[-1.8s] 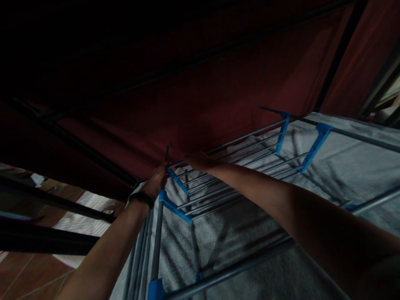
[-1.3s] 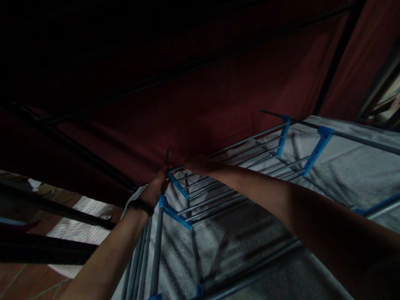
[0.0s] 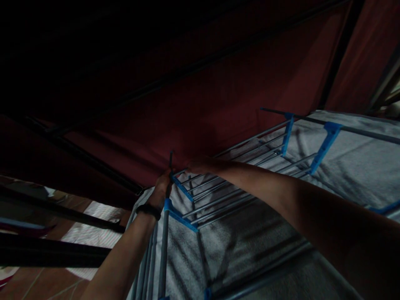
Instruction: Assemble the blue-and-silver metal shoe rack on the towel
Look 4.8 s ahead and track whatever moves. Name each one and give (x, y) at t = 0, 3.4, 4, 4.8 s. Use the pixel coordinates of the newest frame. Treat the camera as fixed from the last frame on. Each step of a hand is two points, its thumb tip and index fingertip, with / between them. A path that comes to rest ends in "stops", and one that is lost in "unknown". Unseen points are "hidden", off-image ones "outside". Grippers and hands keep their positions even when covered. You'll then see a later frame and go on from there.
blue-and-silver metal shoe rack: hidden (268, 212) (260, 221) (267, 206)

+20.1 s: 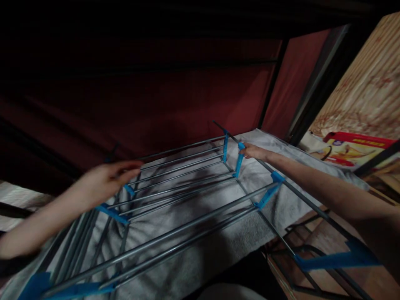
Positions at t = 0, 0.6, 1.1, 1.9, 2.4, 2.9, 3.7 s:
left hand: (135, 169)/(137, 166) (224, 180)/(229, 174) (224, 177)/(229, 174) (226, 171)/(234, 166) (232, 169)/(235, 166) (240, 166)/(238, 165) (238, 163)/(238, 165)

